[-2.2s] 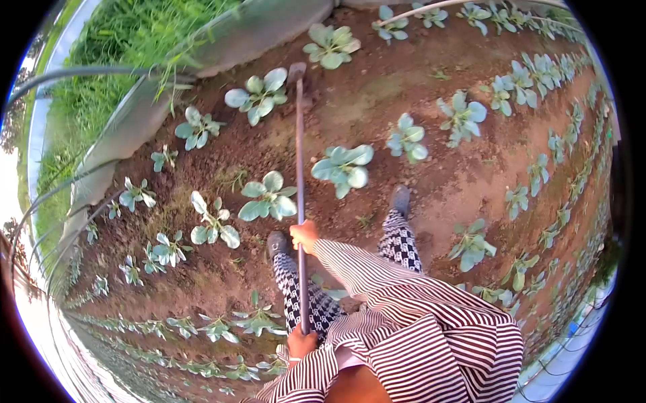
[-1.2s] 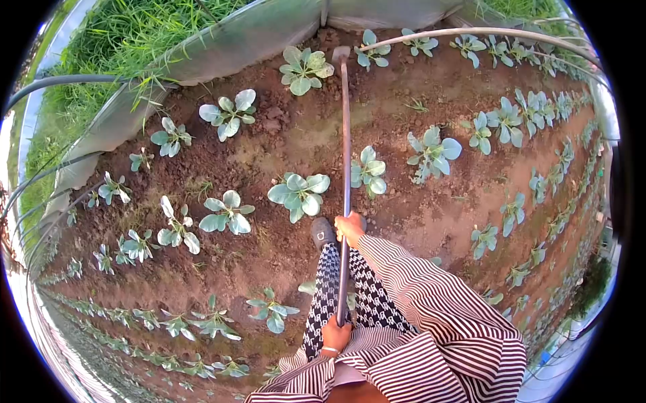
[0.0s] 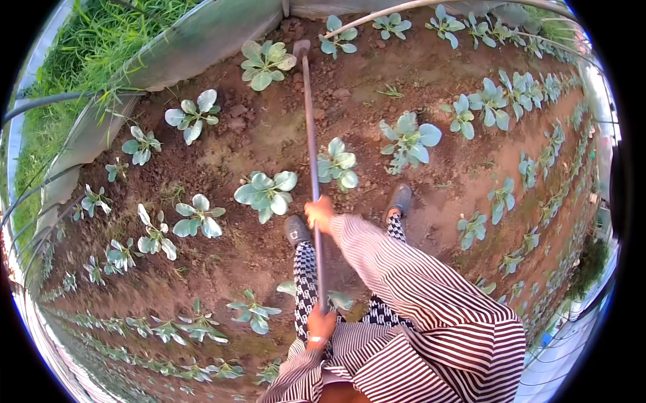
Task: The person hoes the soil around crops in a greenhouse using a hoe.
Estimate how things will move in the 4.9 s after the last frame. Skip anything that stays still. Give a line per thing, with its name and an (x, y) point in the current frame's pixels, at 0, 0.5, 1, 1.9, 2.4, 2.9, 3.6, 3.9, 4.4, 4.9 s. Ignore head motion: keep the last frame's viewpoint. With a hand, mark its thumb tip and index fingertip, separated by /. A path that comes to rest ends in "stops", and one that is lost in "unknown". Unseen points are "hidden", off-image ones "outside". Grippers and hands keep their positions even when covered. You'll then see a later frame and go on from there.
long-handled hoe: (314, 176) (407, 137) (416, 135) (417, 122) (419, 134) (473, 86) (469, 98) (463, 81) (445, 113) (436, 124)
left hand: (333, 312)/(325, 305) (401, 300)/(394, 300) (446, 254)/(439, 253) (427, 262)/(418, 258) (454, 254)/(447, 255) (479, 188)/(475, 187) (492, 208)/(488, 211) (475, 173)/(470, 173) (456, 230)/(450, 230) (437, 243)/(434, 240)
right hand: (306, 208)/(310, 209) (397, 187)/(403, 184) (412, 162)/(415, 164) (410, 159)/(414, 162) (417, 169)/(420, 169) (469, 99)/(471, 101) (467, 124)/(470, 125) (453, 94)/(455, 97) (436, 135)/(439, 136) (426, 146)/(430, 149)

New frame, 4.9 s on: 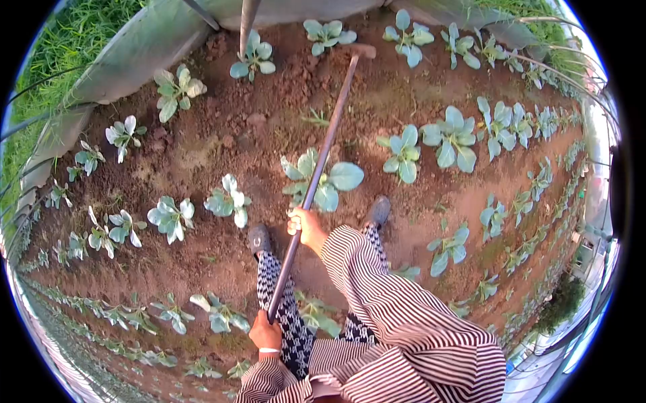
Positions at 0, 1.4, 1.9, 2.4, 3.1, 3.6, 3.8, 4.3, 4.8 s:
long-handled hoe: (315, 181) (348, 175) (394, 145) (436, 159) (423, 154) (471, 111) (474, 142) (475, 118) (480, 126)
left hand: (275, 321)/(267, 319) (327, 326)/(319, 325) (400, 275)/(392, 272) (444, 309)/(438, 308) (426, 307)/(419, 306) (451, 234)/(447, 229) (487, 250)/(481, 251) (475, 225)/(472, 227) (475, 247)/(472, 248)
right hand: (293, 210)/(296, 214) (327, 218)/(333, 218) (378, 162)/(381, 167) (421, 185)/(425, 184) (408, 187)/(412, 188) (462, 134)/(462, 135) (467, 167)/(470, 169) (470, 135)/(471, 139) (477, 154)/(477, 153)

